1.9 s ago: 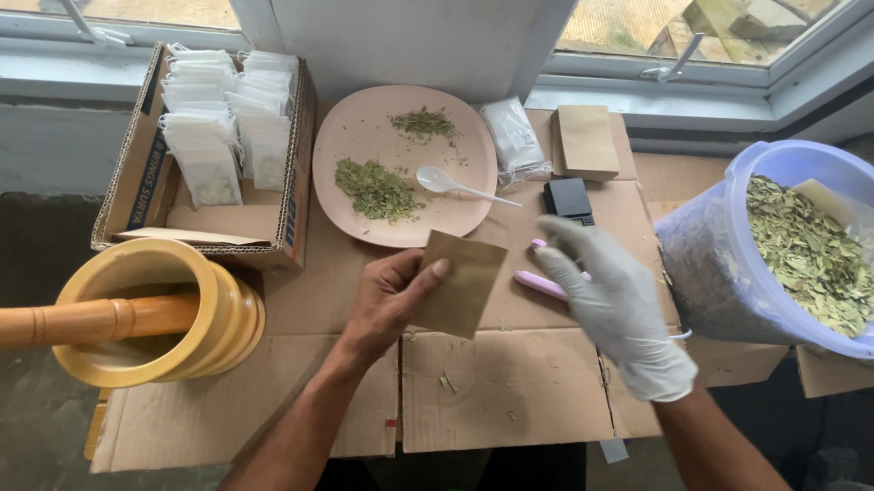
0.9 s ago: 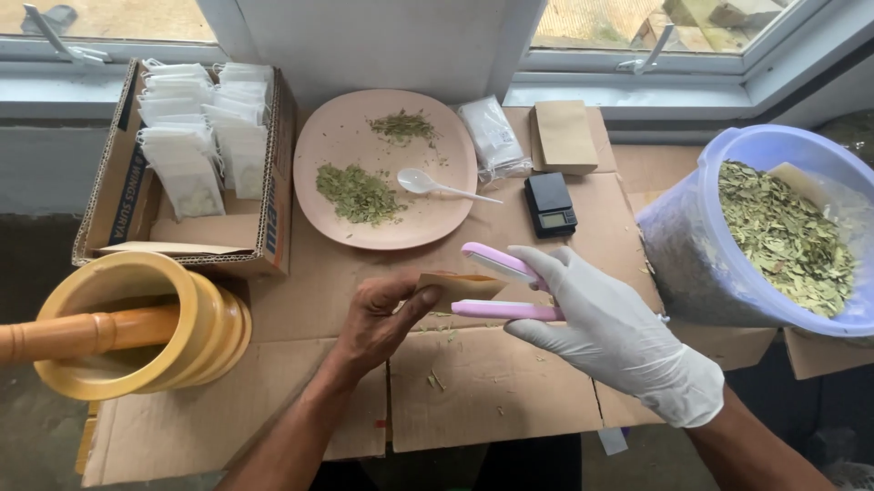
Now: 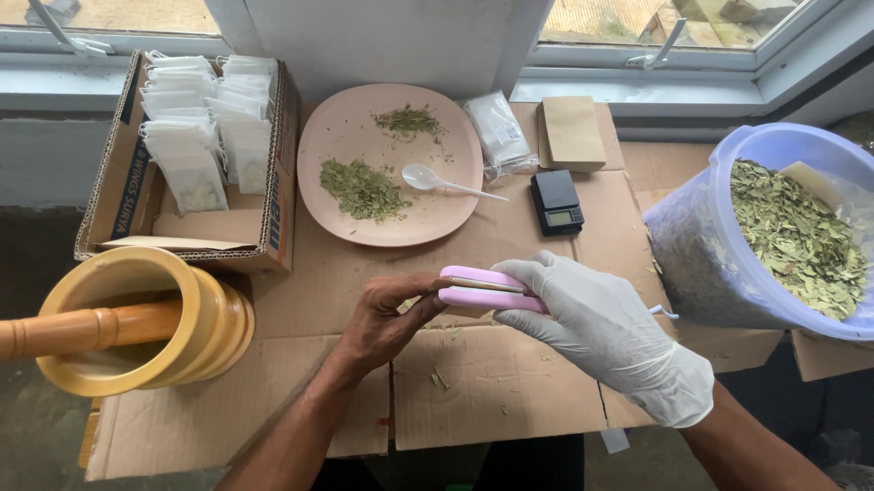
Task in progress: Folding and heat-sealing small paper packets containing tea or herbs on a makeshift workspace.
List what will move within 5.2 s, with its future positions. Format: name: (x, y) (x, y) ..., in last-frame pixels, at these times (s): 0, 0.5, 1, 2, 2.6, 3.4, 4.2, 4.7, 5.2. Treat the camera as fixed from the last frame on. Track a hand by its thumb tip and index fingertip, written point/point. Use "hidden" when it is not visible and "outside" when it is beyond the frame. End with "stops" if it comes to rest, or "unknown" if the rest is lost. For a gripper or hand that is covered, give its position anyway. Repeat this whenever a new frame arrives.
brown paper packet: (468, 308) (467, 307) (467, 307) (451, 306) (448, 301) (461, 310) (450, 311) (439, 300) (300, 133)
pink mini flat-iron heat sealer: (516, 292) (513, 291) (512, 290) (500, 294) (506, 288) (507, 289) (500, 286) (520, 277) (609, 255)
left hand: (446, 301)/(458, 279) (446, 299)/(459, 282) (446, 298)/(458, 282) (456, 309)/(462, 272) (454, 320)/(459, 264) (442, 300)/(455, 285) (439, 293)/(450, 277) (433, 287)/(443, 277) (280, 132)/(285, 126)
right hand: (499, 314)/(499, 281) (500, 311)/(504, 283) (498, 310)/(501, 280) (487, 309)/(490, 285) (495, 306)/(496, 277) (493, 307)/(496, 281) (489, 306)/(493, 285) (510, 304)/(499, 256) (604, 273)/(598, 239)

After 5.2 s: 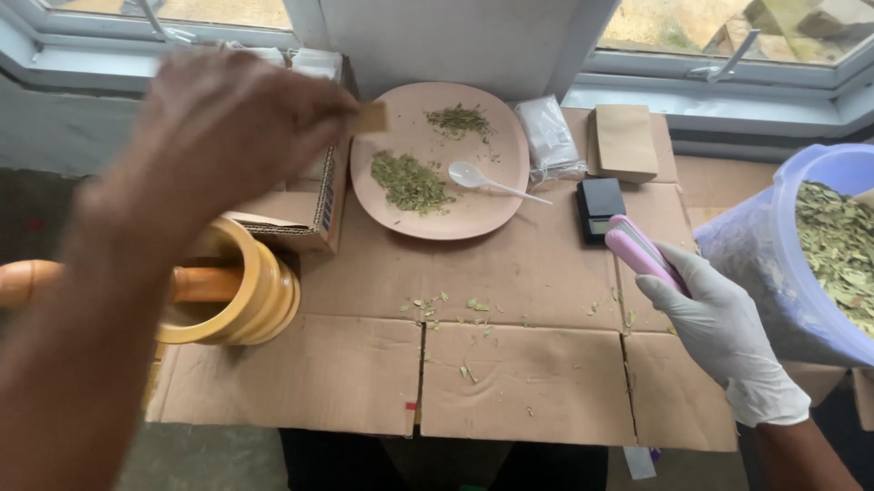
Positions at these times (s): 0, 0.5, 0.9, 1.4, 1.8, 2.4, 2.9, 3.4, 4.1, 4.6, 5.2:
brown paper packet: (366, 119) (292, 196) (284, 213) (288, 220) (288, 221) hidden hidden hidden hidden hidden hidden
pink mini flat-iron heat sealer: (654, 265) (648, 273) (630, 275) (623, 271) (609, 274) (594, 279) (615, 288) stops
left hand: (349, 116)/(353, 112) (278, 176)/(258, 184) (298, 222)/(261, 197) (250, 196)/(242, 215) (253, 200)/(257, 225) (350, 200)/(348, 161) (434, 297)/(443, 282) (411, 273)/(419, 265) (243, 117)/(240, 125) (248, 134)/(235, 132) (237, 130)/(237, 146)
right hand: (647, 282)/(644, 248) (641, 290)/(639, 258) (627, 293)/(620, 260) (612, 285)/(612, 261) (596, 290)/(594, 270) (575, 304)/(596, 245) (546, 326)/(535, 292) (512, 317)/(498, 285) (514, 309)/(501, 288) (511, 318)/(495, 291) (512, 310)/(498, 289)

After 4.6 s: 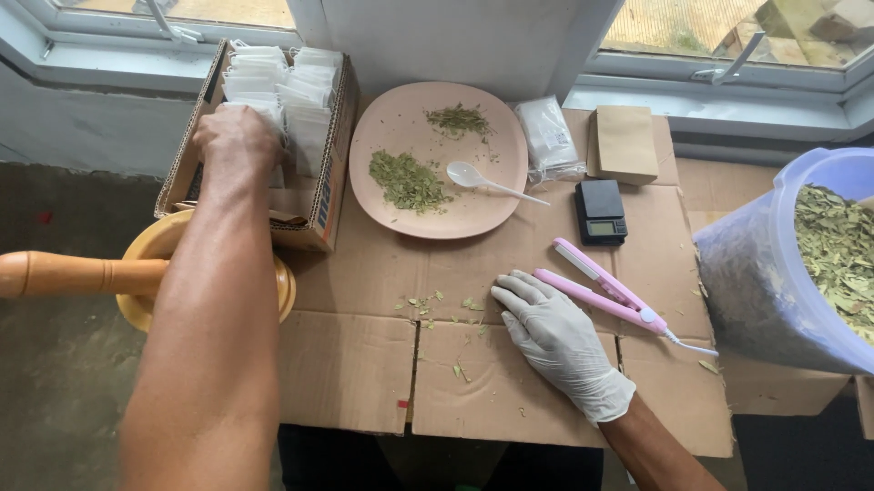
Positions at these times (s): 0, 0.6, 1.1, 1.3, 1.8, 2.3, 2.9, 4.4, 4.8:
pink mini flat-iron heat sealer: (604, 289) (604, 289) (604, 289) (604, 289) (604, 289) (597, 281) (570, 291) (544, 283) (544, 283)
white filled tea bag: hidden hidden hidden (420, 177) (496, 282) (502, 281) (509, 278) (506, 295) (506, 296)
left hand: (250, 132)/(237, 130) (238, 128)/(238, 144) (303, 116)/(292, 147) (417, 208)/(386, 224) (474, 283)/(487, 283) (493, 276)/(495, 282) (498, 284)/(509, 277) stops
right hand: (507, 319)/(492, 292) (507, 311)/(494, 289) (510, 310)/(495, 291) (510, 313)/(495, 292) (581, 278)/(591, 241) (585, 306)/(599, 273) (568, 322)/(552, 266) (543, 306)/(552, 274) (543, 304)/(551, 275)

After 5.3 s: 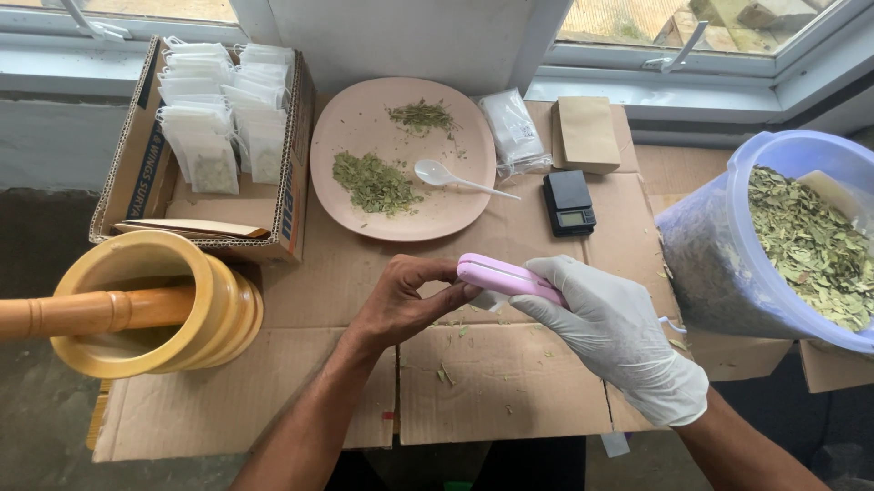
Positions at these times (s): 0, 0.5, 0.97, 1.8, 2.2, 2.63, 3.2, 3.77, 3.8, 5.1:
pink mini flat-iron heat sealer: (526, 282) (526, 282) (523, 281) (520, 282) (520, 282) (521, 286) (556, 273) (569, 281) stops
white filled tea bag: (486, 297) (486, 297) (484, 296) (482, 298) (482, 298) (482, 300) (475, 281) (462, 268) stops
left hand: (480, 288)/(489, 278) (478, 289)/(487, 277) (477, 289)/(486, 278) (476, 290)/(485, 279) (474, 290)/(485, 278) (474, 291)/(484, 278) (465, 282)/(471, 278) (451, 272)/(455, 265) stops
right hand: (523, 303)/(528, 272) (523, 302)/(528, 273) (520, 300)/(526, 273) (519, 300)/(525, 275) (518, 301)/(524, 273) (518, 304)/(524, 273) (550, 290)/(558, 242) (552, 304)/(561, 264) (551, 306)/(560, 266) (597, 172)/(591, 150)

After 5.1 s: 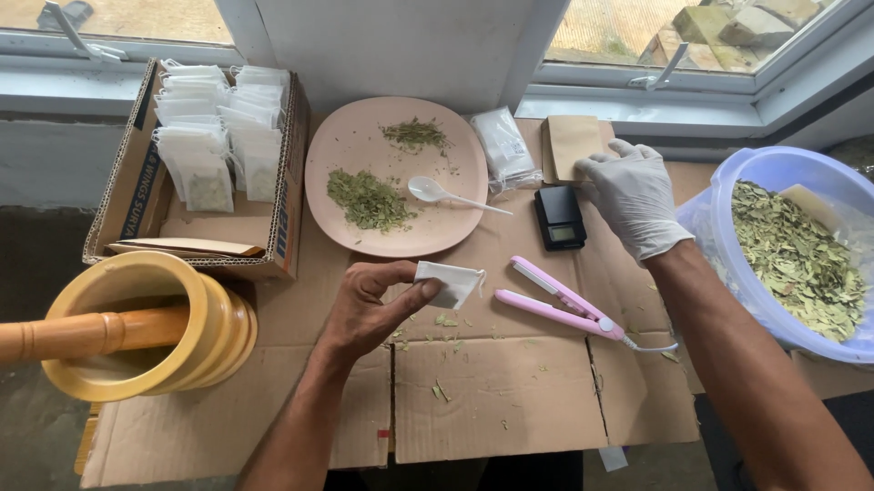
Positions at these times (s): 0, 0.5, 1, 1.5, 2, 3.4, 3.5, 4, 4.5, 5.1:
white filled tea bag: (449, 285) (449, 285) (457, 296) (467, 316) (465, 316) (499, 285) (489, 295) (487, 303) (484, 310) (501, 281)
brown paper packet: (576, 142) (588, 142) (525, 205) (451, 291) (445, 303) (440, 316) (442, 315) (439, 295) (447, 298) (447, 300)
left hand: (440, 285)/(443, 285) (440, 287)/(444, 285) (447, 298)/(454, 288) (452, 321)/(459, 315) (454, 314)/(460, 308) (431, 302)/(423, 271) (430, 302)/(422, 273) (439, 283)/(435, 257) (452, 294)/(470, 283) (481, 331)/(470, 278)
right hand: (586, 187)/(580, 165) (601, 163)/(613, 174) (564, 183)/(559, 171) (478, 299)/(492, 288) (487, 263)/(494, 244) (500, 295)/(478, 275) (496, 298)/(473, 297) (477, 287)/(469, 276) (467, 295)/(473, 299) (473, 277)/(476, 280)

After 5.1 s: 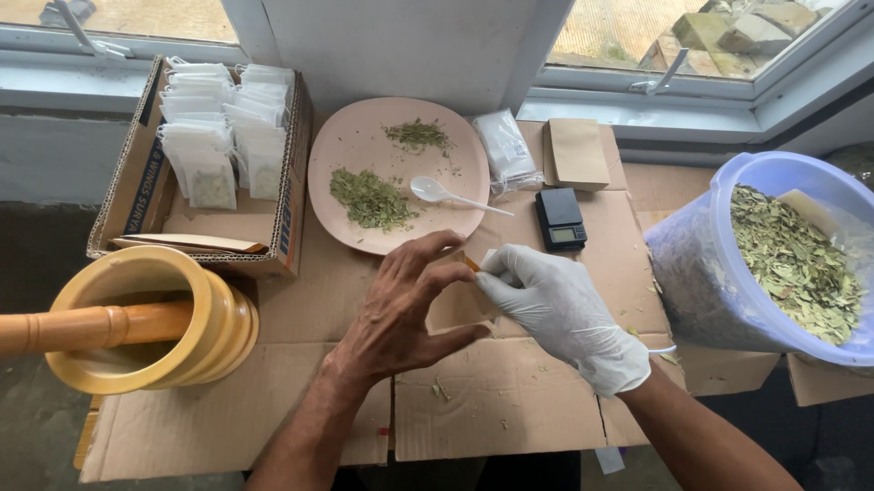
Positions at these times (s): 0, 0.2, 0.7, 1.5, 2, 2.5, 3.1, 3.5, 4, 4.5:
white filled tea bag: (504, 279) (510, 269) (525, 243) (496, 248) (489, 258) (488, 260) (477, 256) hidden hidden hidden
brown paper packet: (456, 293) (458, 292) (454, 286) (463, 297) (456, 292) (460, 294) (455, 288) (453, 284) (461, 262) (458, 260)
left hand: (484, 329)/(475, 275) (486, 320)/(469, 277) (469, 311)/(455, 271) (476, 320)/(472, 259) (474, 309)/(467, 252) (475, 311)/(474, 264) (473, 300)/(463, 247) (471, 293)/(456, 242) (466, 285)/(451, 227) (463, 281)/(447, 226)
right hand: (477, 275)/(480, 278) (480, 277)/(480, 279) (506, 250)/(508, 239) (488, 261)/(489, 187) (484, 247)/(490, 236) (489, 251)/(491, 229) (482, 274)/(478, 257) (453, 279)/(459, 257) (471, 274)/(480, 255) (450, 283)/(454, 257)

